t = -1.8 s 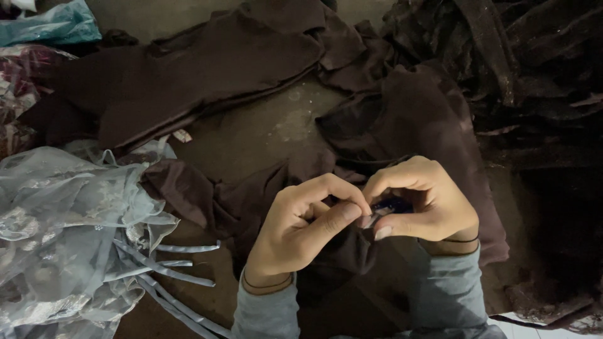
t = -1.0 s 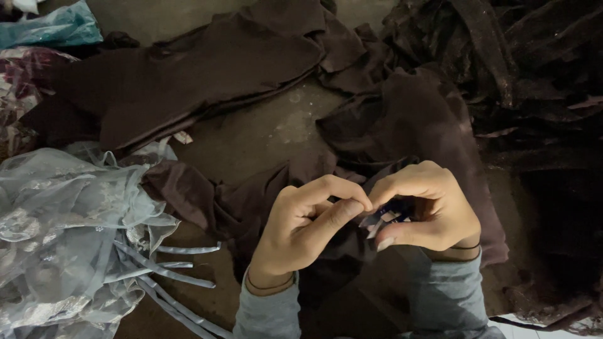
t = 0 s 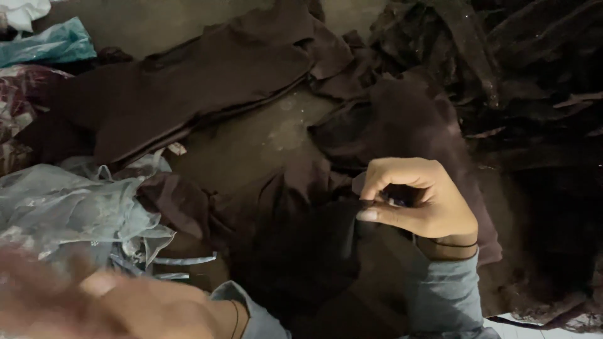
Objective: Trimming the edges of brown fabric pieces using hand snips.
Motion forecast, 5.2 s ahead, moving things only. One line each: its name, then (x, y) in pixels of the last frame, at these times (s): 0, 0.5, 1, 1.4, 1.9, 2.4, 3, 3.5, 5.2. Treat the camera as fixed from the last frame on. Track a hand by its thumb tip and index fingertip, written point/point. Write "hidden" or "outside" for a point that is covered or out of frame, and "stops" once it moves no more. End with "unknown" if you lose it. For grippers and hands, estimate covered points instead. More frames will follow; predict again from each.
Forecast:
blue-handled thread snips: (398, 200) (407, 191) (409, 179) (407, 182) (423, 165) (409, 162) (407, 189) (404, 191) (545, 198)
brown fabric piece: (297, 235) (321, 231) (322, 232) (317, 233) (323, 233) (325, 238) (327, 236) (331, 241) (348, 218)
left hand: (206, 221)/(188, 200) (351, 205)/(346, 204) (324, 181)/(339, 188) (273, 168)/(289, 174) (330, 190)/(329, 171) (350, 191)/(357, 182) (334, 189)/(358, 176) (346, 198)/(366, 184) (343, 248)/(308, 235)
right hand: (355, 213)/(368, 212) (365, 197)/(379, 196) (376, 181)/(377, 178) (371, 192)/(367, 180) (373, 170)/(376, 159) (368, 168)/(364, 155) (376, 199)/(378, 166) (375, 200)/(382, 177) (522, 157)/(517, 194)

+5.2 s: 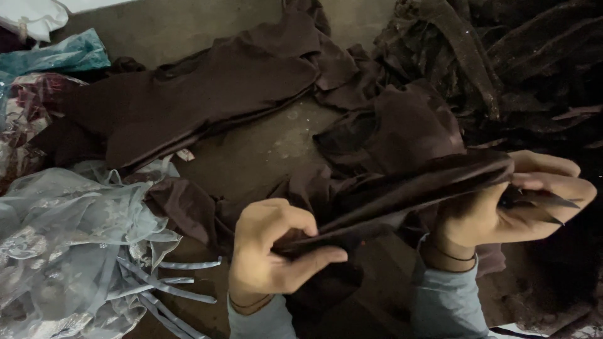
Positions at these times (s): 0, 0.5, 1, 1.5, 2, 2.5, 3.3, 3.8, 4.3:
blue-handled thread snips: (537, 202) (530, 201) (416, 162) (410, 187) (412, 184) (428, 158) (404, 192) (396, 196) (416, 182)
brown fabric piece: (349, 221) (349, 217) (331, 221) (327, 226) (326, 227) (331, 226) (329, 230) (328, 229) (331, 234)
left hand: (345, 249)/(311, 236) (293, 206)/(298, 227) (270, 169)/(277, 187) (299, 180)/(283, 192) (311, 180)/(286, 194) (315, 180)/(292, 190) (302, 178)/(282, 201) (305, 178)/(286, 200) (307, 177)/(296, 194)
right hand: (514, 163)/(512, 200) (508, 161)/(500, 201) (384, 176)/(387, 154) (358, 197)/(361, 173) (361, 189)/(366, 176) (393, 151)/(396, 165) (381, 195)/(376, 176) (358, 214)/(357, 195) (384, 176)/(379, 189)

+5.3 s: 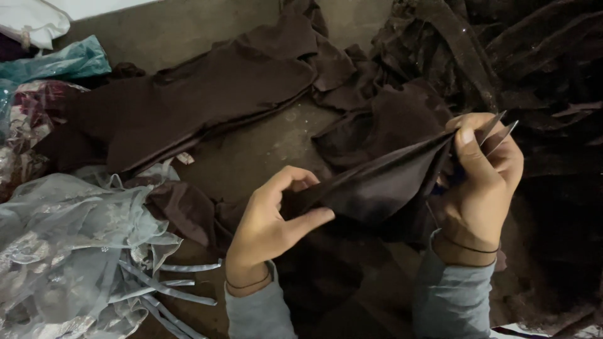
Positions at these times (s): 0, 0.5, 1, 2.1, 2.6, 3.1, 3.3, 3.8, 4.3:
blue-handled thread snips: (485, 143) (482, 142) (459, 147) (582, 152) (582, 153) (576, 153) (577, 151) (447, 160) (382, 200)
brown fabric piece: (358, 217) (358, 217) (352, 217) (373, 214) (372, 215) (370, 215) (370, 214) (354, 238) (334, 244)
left hand: (330, 210)/(318, 188) (299, 181)/(304, 171) (303, 184)/(302, 183) (291, 210)/(282, 197) (257, 181)/(272, 191) (296, 184)/(262, 207) (303, 188)/(269, 213) (317, 191)/(291, 213) (317, 194)/(290, 218)
right hand: (461, 129)/(456, 132) (456, 133)/(454, 139) (428, 134)/(431, 128) (561, 124)/(554, 139) (550, 126)/(546, 140) (543, 129)/(544, 135) (544, 124)/(542, 136) (460, 155)/(442, 176) (363, 220)/(366, 160)

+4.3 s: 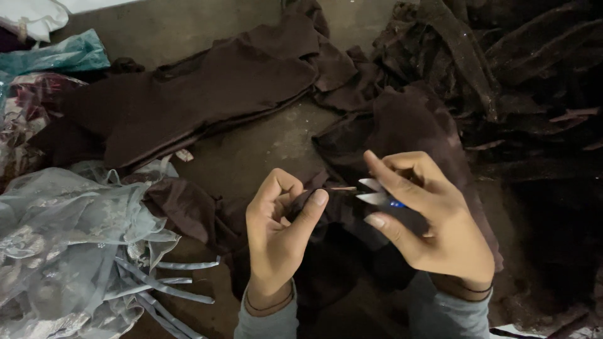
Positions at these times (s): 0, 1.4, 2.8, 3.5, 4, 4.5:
blue-handled thread snips: (388, 198) (381, 198) (405, 206) (398, 204) (412, 192) (396, 204)
brown fabric piece: (339, 240) (334, 246) (346, 247) (347, 248) (345, 245) (323, 248)
left hand: (323, 190)/(295, 214) (323, 202)/(292, 225) (352, 211)/(320, 231) (352, 206)/(320, 226) (346, 206)/(312, 226) (313, 198)/(279, 221)
right hand: (368, 217)/(373, 157) (377, 196)/(393, 204) (392, 213)/(405, 187) (384, 209)/(398, 186) (400, 196)/(413, 169) (358, 222)/(356, 172)

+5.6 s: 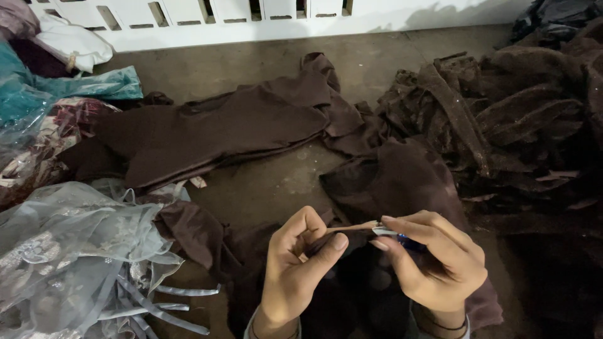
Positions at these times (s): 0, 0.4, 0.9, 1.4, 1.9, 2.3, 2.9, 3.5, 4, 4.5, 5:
blue-handled thread snips: (396, 235) (391, 238) (400, 237) (412, 224) (439, 222) (483, 233) (476, 221) (446, 226) (422, 209) (377, 249) (372, 246)
brown fabric piece: (349, 273) (348, 274) (349, 274) (347, 272) (337, 260) (348, 259) (363, 265) (351, 273) (345, 277) (338, 281) (340, 280)
left hand: (343, 234)/(311, 254) (341, 233)/(311, 254) (342, 233)/(308, 252) (340, 230)/(308, 250) (227, 211)/(215, 235) (247, 216)/(231, 241) (353, 265)/(337, 239) (326, 231)/(321, 234) (317, 235)/(309, 234) (323, 240)/(324, 226) (327, 242)/(328, 228)
right hand: (370, 237)/(387, 225) (365, 239)/(384, 227) (368, 241)/(389, 222) (397, 236)/(396, 203) (397, 226)/(429, 230) (455, 231)/(483, 244) (434, 234)/(471, 234) (407, 234)/(394, 200) (430, 226)/(405, 214) (367, 253)/(378, 238) (370, 248)/(383, 260)

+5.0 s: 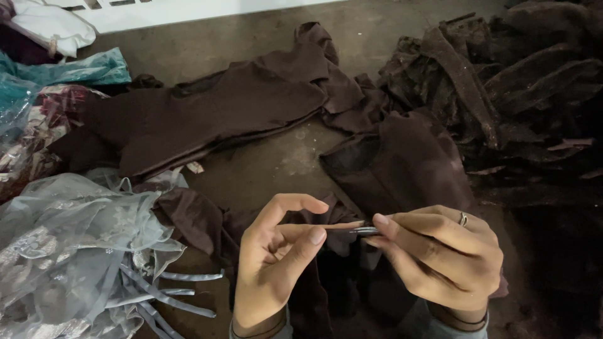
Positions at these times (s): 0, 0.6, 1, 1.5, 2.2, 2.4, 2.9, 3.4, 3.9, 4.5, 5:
blue-handled thread snips: (372, 232) (371, 234) (371, 234) (366, 231) (434, 222) (451, 216) (495, 214) (500, 197) (544, 176) (515, 175) (480, 195)
brown fabric piece: (339, 268) (339, 271) (339, 272) (340, 271) (360, 264) (370, 254) (316, 257) (357, 238) (365, 235) (364, 237) (365, 246)
left hand: (324, 230)/(325, 213) (327, 229)/(329, 215) (325, 229)/(329, 213) (331, 229)/(337, 213) (370, 244)/(345, 177) (403, 285)/(371, 179) (393, 244)/(402, 177) (318, 183)/(332, 188) (321, 196)/(321, 185) (326, 194)/(331, 193) (346, 207)/(350, 201)
right hand: (370, 234)/(385, 247) (375, 232)/(384, 249) (371, 231)/(381, 231) (376, 233)/(379, 236) (388, 204)/(401, 212) (408, 191)/(419, 205) (453, 176)/(456, 196) (447, 172)/(456, 189) (484, 159)/(494, 179) (449, 159)/(490, 127) (441, 174)/(446, 185)

